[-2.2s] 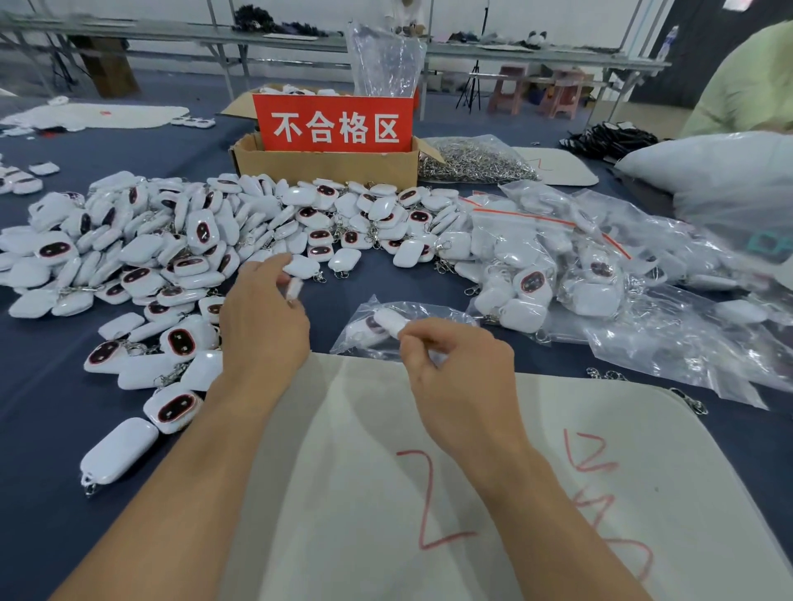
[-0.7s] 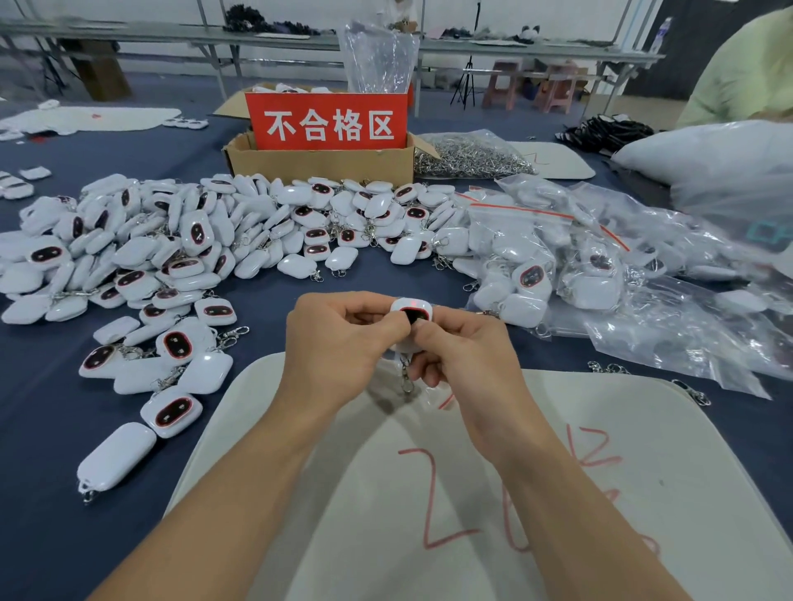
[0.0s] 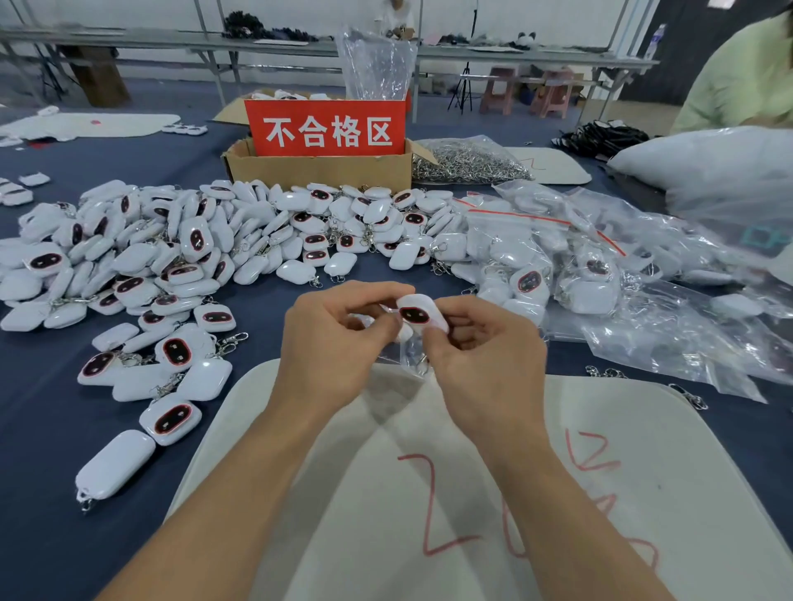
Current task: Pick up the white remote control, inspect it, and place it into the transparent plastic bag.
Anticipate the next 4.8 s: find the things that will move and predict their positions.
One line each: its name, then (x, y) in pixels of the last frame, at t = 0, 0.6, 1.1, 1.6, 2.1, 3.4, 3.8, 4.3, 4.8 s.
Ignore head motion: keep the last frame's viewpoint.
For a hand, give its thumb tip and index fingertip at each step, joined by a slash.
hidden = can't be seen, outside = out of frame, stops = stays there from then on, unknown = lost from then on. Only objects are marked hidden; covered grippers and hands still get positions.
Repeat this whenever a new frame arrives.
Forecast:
transparent zip bag of remotes: (403, 347) (403, 347) (403, 347) (402, 331) (371, 326) (386, 337) (395, 337) (411, 332) hidden
white keychain remote control: (421, 315) (435, 304) (445, 305) (509, 322) hidden hidden hidden hidden hidden
white keychain remote control: hidden hidden hidden hidden hidden hidden (324, 315) (325, 306) (437, 340)
white keychain remote control: hidden hidden hidden hidden hidden (350, 293) (381, 290) stops
left hand: (400, 317)/(413, 284) (399, 340)/(429, 277) (428, 319)/(422, 293) (465, 363)/(440, 360) (439, 333)/(435, 353) (315, 305)/(288, 293) (313, 317)/(320, 280) (316, 309)/(324, 294) (406, 333)/(431, 303)
right hand: (424, 323)/(417, 313) (439, 312)/(441, 290) (452, 294)/(447, 314) (518, 310)/(518, 316) (445, 349)/(427, 358) (471, 314)/(458, 309) (473, 308)/(461, 300) (419, 361)/(429, 336) (439, 312)/(417, 320)

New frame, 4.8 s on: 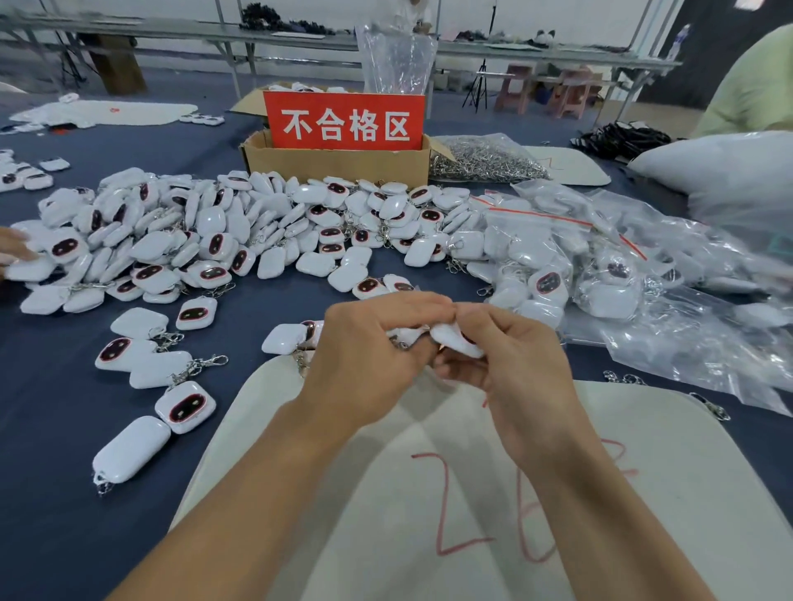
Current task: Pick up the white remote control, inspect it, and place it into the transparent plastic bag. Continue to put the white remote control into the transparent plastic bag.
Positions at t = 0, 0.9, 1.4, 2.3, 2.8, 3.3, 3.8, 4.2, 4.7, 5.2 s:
transparent zip bag of remotes: hidden hidden hidden hidden hidden hidden (437, 341) (451, 333) (437, 326) (439, 320)
white keychain remote control: (455, 338) (455, 318) (459, 320) (449, 318) (434, 306) (452, 313) (465, 305) (538, 306) (497, 350) (487, 355)
left hand: (423, 330)/(450, 301) (453, 319)/(473, 294) (449, 323)/(470, 302) (446, 310)/(463, 312) (439, 303)/(446, 283) (431, 303)/(447, 310) (435, 293)/(439, 303) (522, 398)/(455, 388) (468, 362)/(430, 385) (464, 351)/(437, 375)
right hand: (458, 310)/(436, 317) (463, 321)/(456, 313) (464, 319)/(457, 313) (443, 338)/(444, 308) (431, 336)/(429, 296) (447, 314)/(418, 334) (453, 311)/(449, 303) (547, 292)/(539, 298) (498, 335)/(498, 346) (489, 334)/(481, 361)

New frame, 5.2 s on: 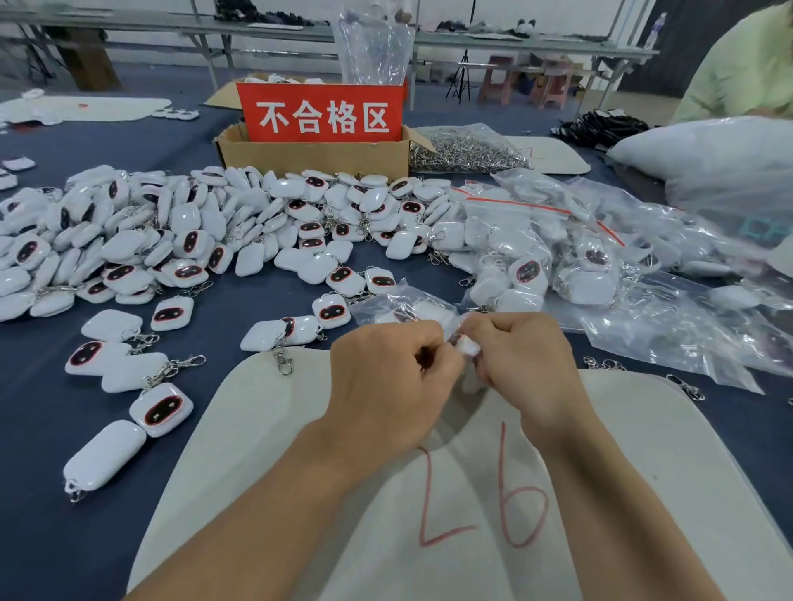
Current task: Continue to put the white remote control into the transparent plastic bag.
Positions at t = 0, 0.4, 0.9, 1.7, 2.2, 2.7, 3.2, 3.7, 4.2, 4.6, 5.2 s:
transparent zip bag of remotes: (415, 312) (412, 312) (422, 329) (410, 324) (416, 339) stops
white keychain remote control: (331, 310) (331, 310) (331, 310) (331, 301) (344, 285) (422, 301) (434, 310) (428, 325) (421, 311) (428, 316) (425, 300)
left hand: (443, 342)/(417, 368) (454, 356)/(444, 366) (309, 294)/(309, 274) (327, 301)/(333, 283) (334, 275)/(343, 258) (395, 292)/(395, 285) (427, 317)/(431, 328) (424, 320)/(436, 309) (413, 308)/(417, 317) (423, 311)/(428, 313) (410, 296)/(413, 271)
right hand: (469, 325)/(461, 352) (456, 359)/(446, 349) (477, 355)/(474, 358) (453, 350)/(422, 330) (480, 310)/(457, 297) (431, 317)/(425, 310) (436, 318)/(431, 305) (432, 328)/(424, 310) (421, 333)/(411, 311) (419, 336)/(420, 327) (443, 305)/(411, 319)

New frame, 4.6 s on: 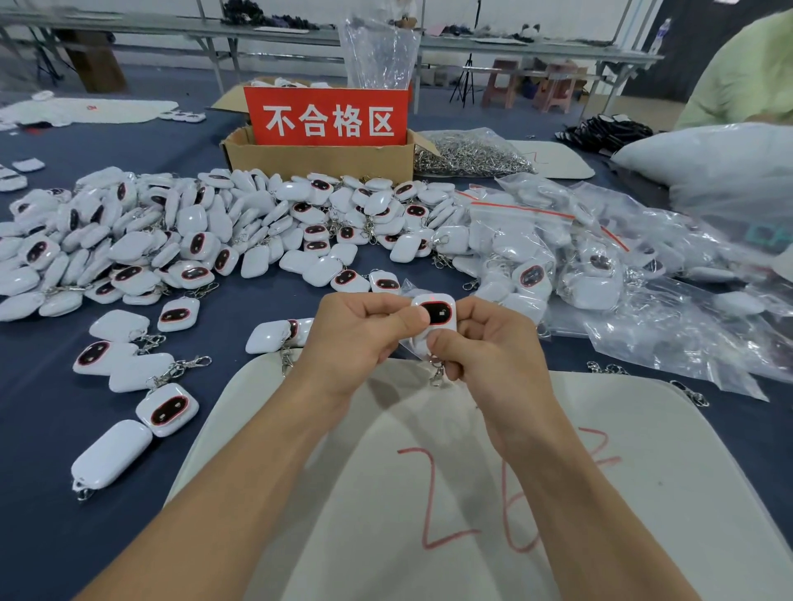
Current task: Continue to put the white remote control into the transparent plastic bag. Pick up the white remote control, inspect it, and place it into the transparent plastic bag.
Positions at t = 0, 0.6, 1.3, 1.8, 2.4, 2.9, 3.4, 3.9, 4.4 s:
transparent zip bag of remotes: (419, 344) (419, 344) (441, 326) (419, 313) (415, 314) (429, 335) (412, 329) (417, 340) (450, 346)
white keychain remote control: (434, 318) (432, 303) (543, 324) (485, 345) hidden hidden hidden hidden hidden
white keychain remote control: (300, 331) (300, 331) (300, 331) (300, 331) (300, 331) (298, 316) (296, 306) (423, 321) (526, 292)
left hand: (428, 314)/(432, 316) (415, 298)/(417, 274) (527, 385)/(485, 362) (451, 334)/(450, 356) (478, 343)/(489, 342) (309, 325)/(318, 317) (296, 321)/(307, 294) (424, 338)/(421, 263) (425, 352)/(443, 344)
right hand: (424, 339)/(425, 329) (447, 308)/(415, 321) (558, 314)/(552, 317) (482, 343)/(469, 354) (480, 354)/(486, 365) (533, 316)/(518, 276) (427, 349)/(418, 321) (419, 325)/(415, 302) (530, 295)/(519, 285)

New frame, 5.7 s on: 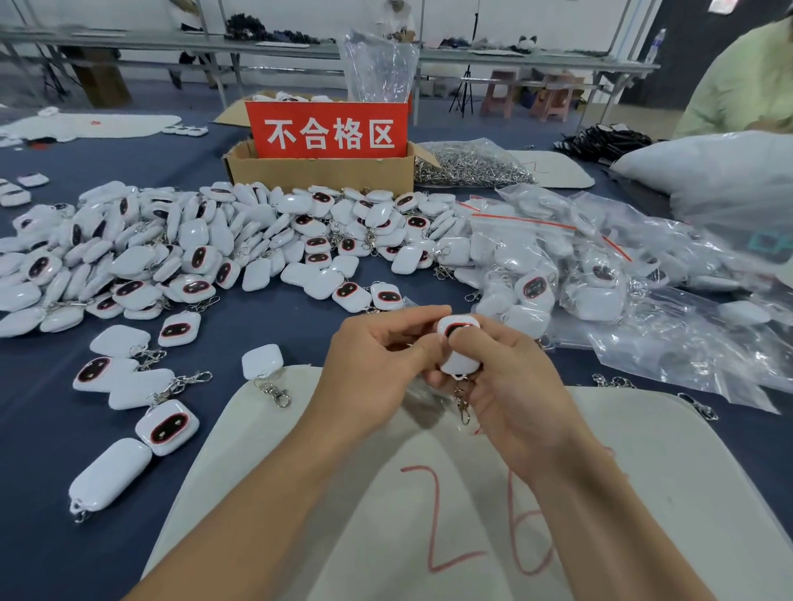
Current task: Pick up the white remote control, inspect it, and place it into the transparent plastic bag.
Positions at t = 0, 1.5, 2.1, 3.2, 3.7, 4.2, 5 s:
transparent zip bag of remotes: (440, 378) (440, 378) (438, 351) (404, 331) (446, 345) (432, 338) (440, 338)
white keychain remote control: (460, 344) (453, 342) (519, 318) (465, 351) hidden hidden hidden
white keychain remote control: (387, 296) (387, 296) (387, 296) (387, 296) (387, 296) (387, 296) (365, 310)
left hand: (442, 338)/(454, 305) (438, 348)/(461, 310) (525, 428)/(484, 384) (446, 345)/(448, 350) (417, 313)/(425, 323) (344, 336)/(358, 278) (363, 314)/(359, 292)
right hand: (444, 341)/(425, 333) (455, 371)/(458, 304) (509, 332)/(524, 306) (457, 363)/(440, 347) (502, 334)/(488, 350) (468, 374)/(439, 365) (437, 358)/(434, 314)

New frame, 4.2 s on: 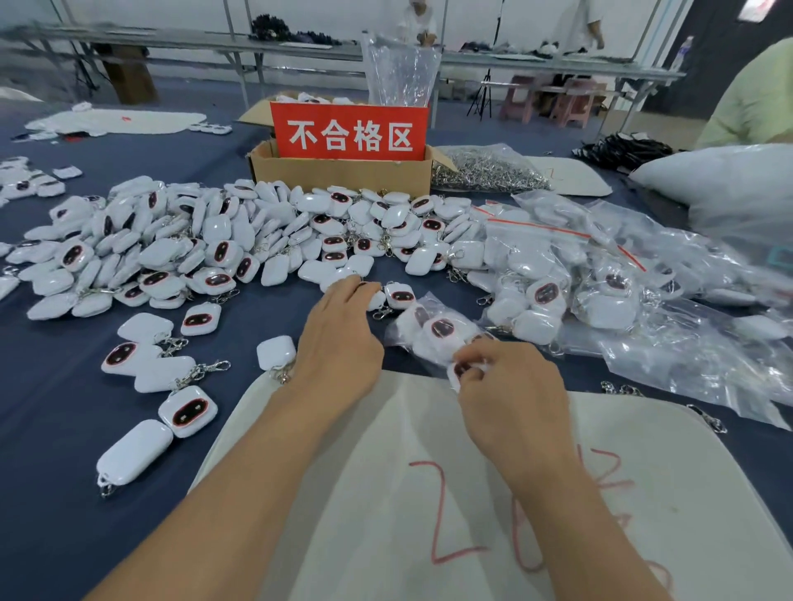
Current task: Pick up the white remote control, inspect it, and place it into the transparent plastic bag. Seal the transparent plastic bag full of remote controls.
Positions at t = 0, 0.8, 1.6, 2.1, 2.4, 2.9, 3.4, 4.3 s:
transparent zip bag of remotes: (444, 337) (452, 338) (490, 339) stops
white keychain remote control: (374, 299) hidden (426, 339) (442, 339) (437, 349) (427, 338) (434, 329) (437, 326)
white keychain remote control: (399, 295) (380, 308) (328, 311) stops
left hand: (358, 333)/(373, 277) (377, 312)/(373, 291) (429, 362)/(438, 325) (402, 350)/(416, 341) (420, 348)/(437, 330) (431, 335)/(428, 322) (433, 328)/(430, 312) (419, 314)/(425, 301)
right hand: (477, 374)/(450, 365) (448, 357)/(446, 314) (440, 334)/(421, 360) (444, 354)/(430, 343) (437, 347)/(421, 341) (416, 361)/(407, 339) (421, 341)/(420, 348) (434, 334)/(425, 321)

